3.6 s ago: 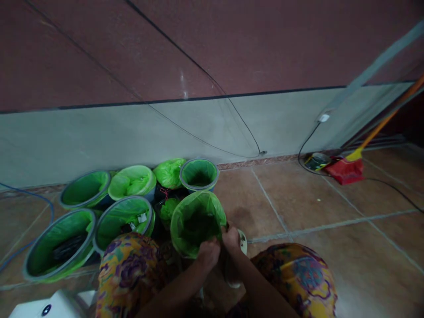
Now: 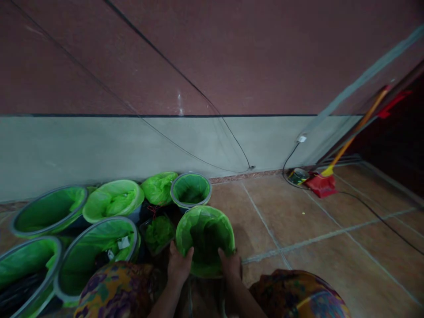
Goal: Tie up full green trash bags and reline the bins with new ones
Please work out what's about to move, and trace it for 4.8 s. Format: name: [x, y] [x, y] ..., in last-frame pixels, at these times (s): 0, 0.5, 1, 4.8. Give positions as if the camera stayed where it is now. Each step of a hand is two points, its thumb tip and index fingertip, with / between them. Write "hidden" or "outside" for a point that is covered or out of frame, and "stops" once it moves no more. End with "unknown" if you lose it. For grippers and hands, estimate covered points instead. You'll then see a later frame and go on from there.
dark brown bin with green liner: [205, 240] [205, 242] [204, 250] [229, 184]
left hand: [187, 247]/[177, 237] [181, 224]/[174, 219] [184, 224]/[183, 219] [192, 198]/[192, 204]
right hand: [225, 246]/[234, 246] [224, 218]/[224, 218] [227, 230]/[233, 224] [234, 194]/[233, 201]

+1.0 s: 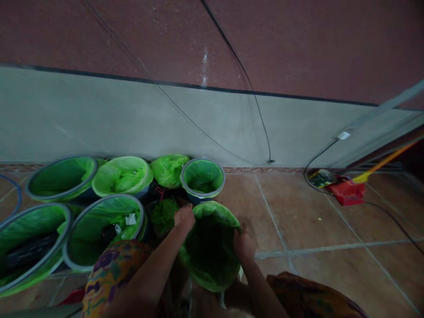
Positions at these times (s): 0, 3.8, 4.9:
dark brown bin with green liner: [212, 246] [245, 177] [246, 177]
left hand: [192, 214]/[191, 208] [203, 187]/[202, 193] [233, 191]/[235, 193]
right hand: [238, 228]/[245, 222] [250, 190]/[246, 197] [266, 198]/[264, 199]

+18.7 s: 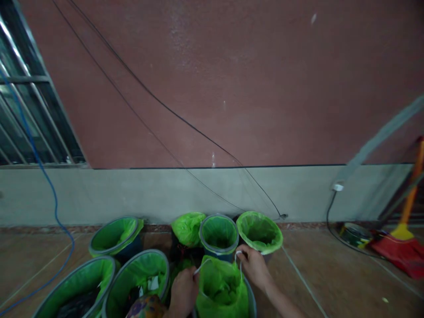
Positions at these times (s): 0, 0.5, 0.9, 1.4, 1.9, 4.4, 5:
green trash bag with white drawstring: [221, 288] [221, 290] [223, 307] [224, 301] [224, 300] [223, 306] [224, 297]
left hand: [196, 274]/[198, 282] [212, 246]/[216, 251] [225, 242]/[228, 247] [214, 266]/[213, 258] [198, 267]/[201, 272] [213, 275]/[213, 279] [207, 249]/[208, 247]
right hand: [239, 254]/[236, 258] [236, 242]/[232, 248] [223, 262]/[218, 252] [222, 250]/[220, 256] [225, 248]/[224, 253] [219, 290]/[218, 294] [224, 247]/[219, 254]

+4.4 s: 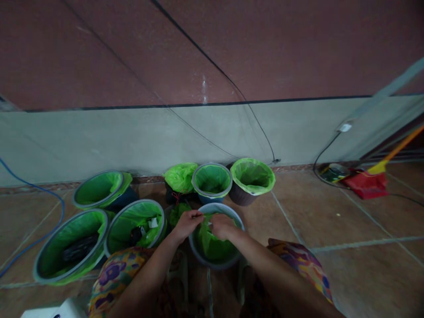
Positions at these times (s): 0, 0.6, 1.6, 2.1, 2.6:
left hand: [205, 218]/[205, 221] [197, 199]/[198, 197] [214, 210]/[214, 215] [221, 213]/[219, 222] [217, 211]/[216, 214]
right hand: [211, 228]/[211, 230] [216, 195]/[211, 201] [218, 190]/[217, 189] [213, 199]/[214, 195] [221, 216]/[220, 222]

